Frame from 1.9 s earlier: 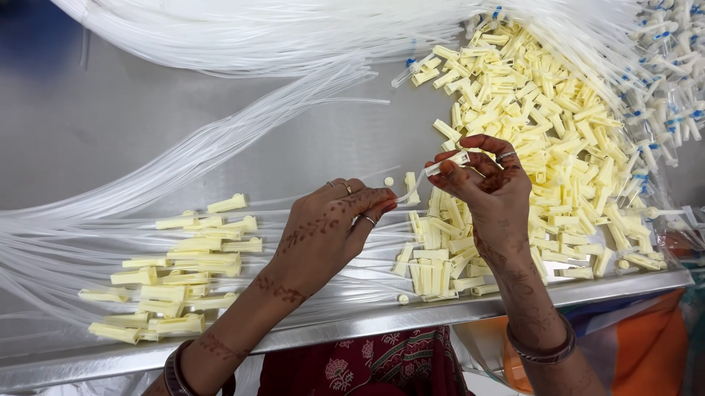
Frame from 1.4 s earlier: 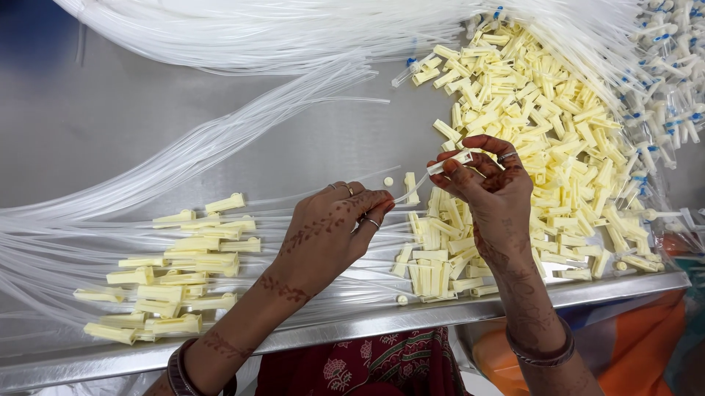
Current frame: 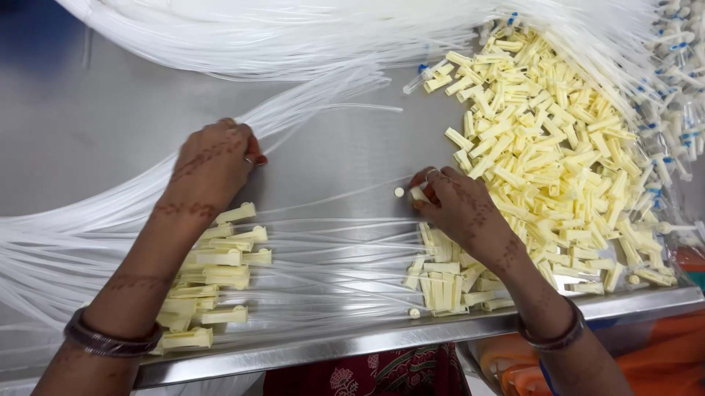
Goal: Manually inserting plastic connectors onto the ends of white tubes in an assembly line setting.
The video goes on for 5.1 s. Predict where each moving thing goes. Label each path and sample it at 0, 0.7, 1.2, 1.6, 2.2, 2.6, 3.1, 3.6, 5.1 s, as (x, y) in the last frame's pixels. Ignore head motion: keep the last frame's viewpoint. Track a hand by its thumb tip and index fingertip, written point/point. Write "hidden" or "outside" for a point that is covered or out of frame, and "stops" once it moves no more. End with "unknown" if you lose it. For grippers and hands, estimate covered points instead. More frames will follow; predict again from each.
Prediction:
cream plastic connector: (420, 195) (488, 204) (459, 199) (436, 207) (434, 205) (439, 202) (403, 219) hidden hidden
cream plastic connector: hidden hidden hidden hidden hidden hidden hidden (453, 136) (469, 195)
translucent white tube: (270, 148) (409, 189) (416, 201) (404, 214) (398, 218) (406, 205) (384, 221) hidden hidden
left hand: (259, 159)/(249, 149) (396, 201)/(395, 194) (401, 220)/(402, 199) (385, 231)/(407, 192) (389, 233)/(402, 192) (392, 223)/(400, 204) (394, 238)/(390, 189) (238, 180)/(227, 164) (387, 243)/(397, 222)
right hand: (413, 203)/(418, 181) (466, 211)/(464, 198) (444, 207)/(462, 185) (428, 216)/(456, 186) (442, 213)/(455, 192) (444, 210)/(477, 189) (429, 220)/(428, 202) (459, 143)/(461, 141) (495, 194)/(501, 181)

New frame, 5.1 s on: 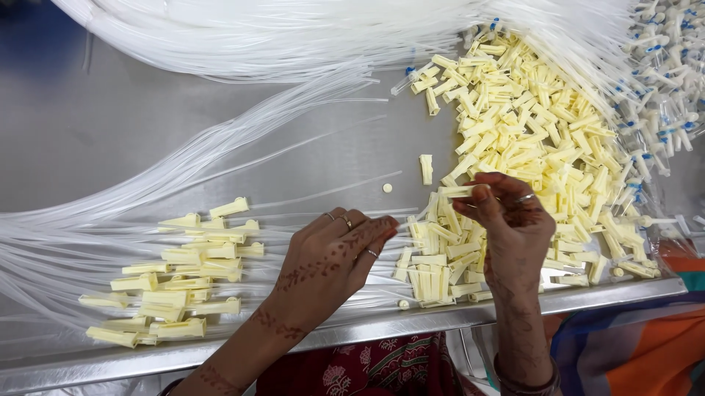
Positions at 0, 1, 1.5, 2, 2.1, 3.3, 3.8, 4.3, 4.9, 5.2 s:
cream plastic connector: (426, 168) (426, 168) (409, 186) (470, 168) (461, 170) (433, 179) (430, 173) (411, 200) hidden hidden
cream plastic connector: hidden hidden hidden hidden hidden hidden hidden hidden (447, 104) (441, 83)
translucent white tube: (264, 158) (273, 156) (318, 172) (331, 210) (341, 210) (321, 196) (436, 207) hidden hidden hidden
left hand: (379, 240)/(389, 219) (244, 183)/(249, 168) (281, 189)/(286, 172) (296, 222)/(298, 207) (302, 230)/(315, 210) (256, 209)/(260, 205) unknown
right hand: (484, 190)/(489, 177) (445, 168)/(447, 159) (409, 192)/(418, 175) (451, 174)/(462, 161) (449, 174)/(467, 163) (430, 177)/(441, 174) (424, 176)/(440, 172) (404, 209)/(421, 199) (447, 217)/(444, 224) (435, 94)/(441, 79)

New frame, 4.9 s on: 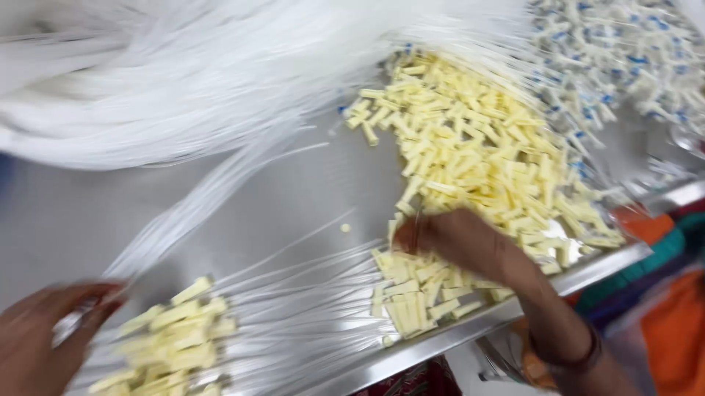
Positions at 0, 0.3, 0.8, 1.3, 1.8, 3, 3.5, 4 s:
cream plastic connector: (370, 133) (368, 112) (400, 185) (423, 207) (392, 222) hidden hidden hidden
cream plastic connector: hidden hidden hidden hidden hidden hidden (390, 114) (410, 168)
translucent white tube: hidden (208, 195) (291, 187) (358, 224) (360, 225) hidden hidden hidden
translucent white tube: hidden hidden hidden hidden hidden (191, 207) (190, 198) (334, 201)
left hand: (157, 274)/(150, 260) (195, 205)/(189, 201) (267, 209)/(268, 195) (344, 241)/(343, 224) (350, 250)/(351, 224) (187, 223)/(182, 212) (180, 209)/(179, 197) (318, 219)/(316, 207)
right hand: (394, 235)/(395, 242) (368, 121)/(370, 107) (406, 192)/(404, 181) (432, 206)/(429, 195) (395, 220)/(395, 211) (373, 98)/(368, 94) (390, 142)/(387, 122) (402, 173)/(407, 153)

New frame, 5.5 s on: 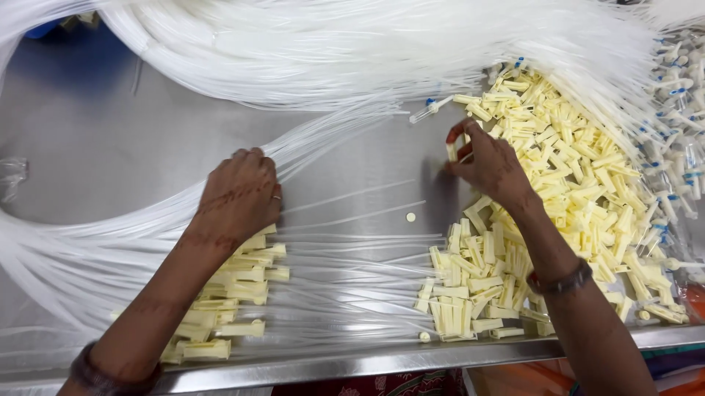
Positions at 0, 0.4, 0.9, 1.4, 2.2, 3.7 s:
cream plastic connector: (453, 152) (470, 194) (453, 219) (378, 244) hidden hidden
translucent white tube: (284, 176) (396, 206) (413, 240) (408, 246) hidden hidden
translucent white tube: hidden hidden hidden hidden (222, 182) (435, 220)
left hand: (271, 194)/(262, 187) (368, 218)/(374, 210) (395, 263)/(404, 241) (339, 247)/(350, 228) (211, 192)/(208, 193) (417, 240)/(423, 223)
right hand: (451, 173)/(452, 149) (468, 202)/(473, 181) (455, 221)/(458, 207) (447, 239)/(449, 238) (324, 259)/(312, 251) (478, 199)/(487, 193)

